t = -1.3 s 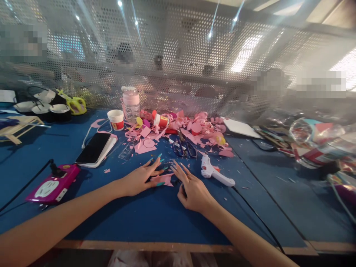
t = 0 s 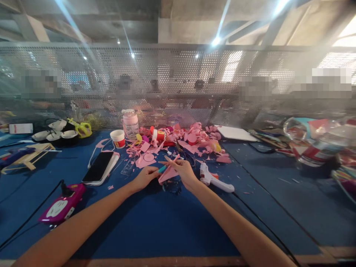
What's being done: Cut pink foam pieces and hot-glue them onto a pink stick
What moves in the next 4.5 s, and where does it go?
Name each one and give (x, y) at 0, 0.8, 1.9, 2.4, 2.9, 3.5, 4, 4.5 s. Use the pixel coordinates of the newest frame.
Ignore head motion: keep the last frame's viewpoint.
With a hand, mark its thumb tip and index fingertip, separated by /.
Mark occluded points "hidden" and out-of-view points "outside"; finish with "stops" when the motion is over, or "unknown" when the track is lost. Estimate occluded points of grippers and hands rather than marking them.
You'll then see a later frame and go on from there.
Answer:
pink foam piece: (169, 173) (166, 174) (167, 179) (152, 164) (152, 162) (151, 158) (154, 137) (157, 131)
blue-handled scissors: (186, 156) (186, 156) (186, 156) (186, 156) (182, 154) (188, 151) (181, 163) (177, 166)
white marker pen: (169, 159) (168, 160) (169, 158) (182, 155) (179, 155) (176, 154) stops
left hand: (163, 170)/(163, 180) (160, 172)/(160, 181) (166, 179)/(168, 176) (157, 167)/(155, 168) (154, 164)/(153, 164) (151, 161)/(140, 144) (155, 139)/(152, 129) (156, 132)/(153, 122)
right hand: (168, 159)/(166, 165) (168, 159)/(165, 167) (162, 165)/(159, 164) (183, 155)/(180, 165) (181, 161)/(186, 154) (185, 147)/(183, 151) (177, 158)/(176, 167) (175, 165)/(175, 175)

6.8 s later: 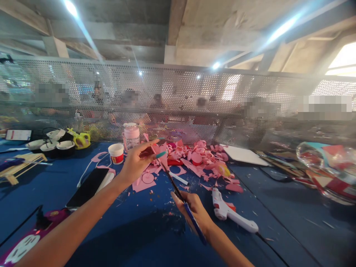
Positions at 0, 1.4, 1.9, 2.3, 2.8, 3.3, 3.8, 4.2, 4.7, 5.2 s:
pink foam piece: (161, 155) (164, 159) (166, 161) (167, 161) (168, 164) (169, 165) (169, 166) (169, 168) (170, 171) (172, 174)
left hand: (158, 155)/(159, 140) (161, 160)/(163, 145) (163, 162)/(165, 147) (162, 162)/(167, 149) (163, 164)/(168, 151) (165, 166)/(170, 153) (165, 165)/(163, 142) (164, 164)/(162, 143) (165, 166)/(165, 145) (166, 169)/(166, 147)

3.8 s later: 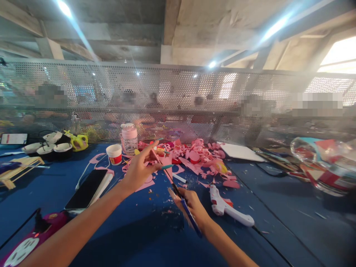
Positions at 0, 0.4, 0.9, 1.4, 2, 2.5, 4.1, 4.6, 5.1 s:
pink foam piece: (166, 165) (166, 166) (167, 169) (169, 172) stops
left hand: (162, 164)/(159, 141) (161, 162)/(159, 142) (162, 165)/(161, 144) (163, 167)/(163, 146) (165, 169)/(163, 147) (166, 171)/(165, 148) (170, 176)/(166, 148) (172, 179)/(169, 152) (172, 177)/(165, 148)

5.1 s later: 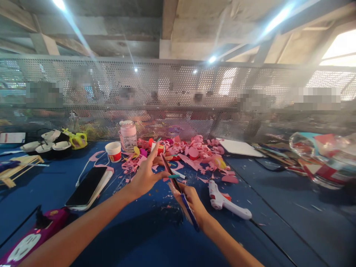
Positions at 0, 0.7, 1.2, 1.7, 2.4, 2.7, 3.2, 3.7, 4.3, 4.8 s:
pink foam piece: (168, 171) (168, 170) (167, 170) (167, 172) (167, 173) (161, 164) (159, 164) (158, 163) (166, 174) (178, 179)
blue-handled scissors: (180, 193) (180, 193) (179, 193) (178, 195) (177, 195) (188, 182) (178, 184) (176, 189) (192, 202) (192, 202)
left hand: (171, 173)/(164, 145) (170, 166)/(171, 174) (164, 167)/(163, 169) (165, 168)/(162, 179) (167, 169)/(165, 180) (161, 159)/(162, 170) (163, 160)/(166, 166) (158, 160)/(157, 163) (168, 176)/(167, 174) (178, 188)/(179, 187)
right hand: (172, 190)/(170, 195) (171, 191)/(173, 197) (171, 190)/(174, 198) (168, 192)/(173, 200) (170, 190)/(171, 199) (182, 177)/(182, 186) (180, 191)/(186, 183) (185, 193)/(180, 189) (182, 180)/(182, 188) (196, 185)/(196, 168)

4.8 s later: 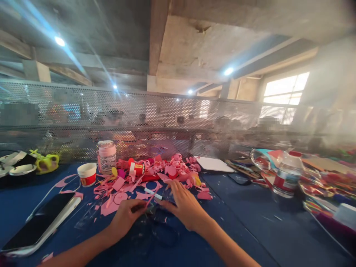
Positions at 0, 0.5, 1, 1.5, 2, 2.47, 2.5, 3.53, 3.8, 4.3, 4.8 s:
pink foam piece: (151, 197) (154, 184) (149, 183) (151, 189) stops
white hot glue gun: (192, 216) (189, 213) (171, 192) (173, 197) (173, 201) (172, 202) (171, 202) (171, 201) (171, 201) (172, 201) (172, 204)
left hand: (150, 207)/(152, 207) (157, 194)/(154, 192) (153, 192)/(152, 190) (154, 201)/(152, 198) (155, 203)/(155, 199) (156, 203)/(154, 200) stops
right hand: (165, 200)/(167, 183) (201, 226)/(193, 215) (172, 196)/(171, 192) (171, 203)/(169, 197) (173, 205)/(170, 203) (171, 206)/(169, 205) (171, 206)/(169, 205) (170, 205)/(170, 207) (170, 205)/(171, 208) (171, 204)/(171, 207) (170, 208)/(172, 209)

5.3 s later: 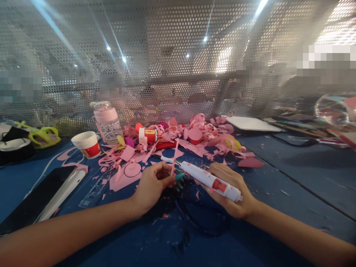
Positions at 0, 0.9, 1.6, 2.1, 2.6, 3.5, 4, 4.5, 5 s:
white hot glue gun: (211, 182) (211, 181) (213, 180) (215, 178) (216, 178) (217, 167) (209, 164) (213, 181) (212, 181)
right hand: (207, 187)/(209, 186) (207, 186)/(211, 188) (209, 184)/(210, 186) (210, 182)/(207, 183) (210, 182)/(209, 183) (212, 173)/(215, 169) (211, 173)/(211, 163) (210, 187)/(212, 186) (208, 187)/(214, 190)

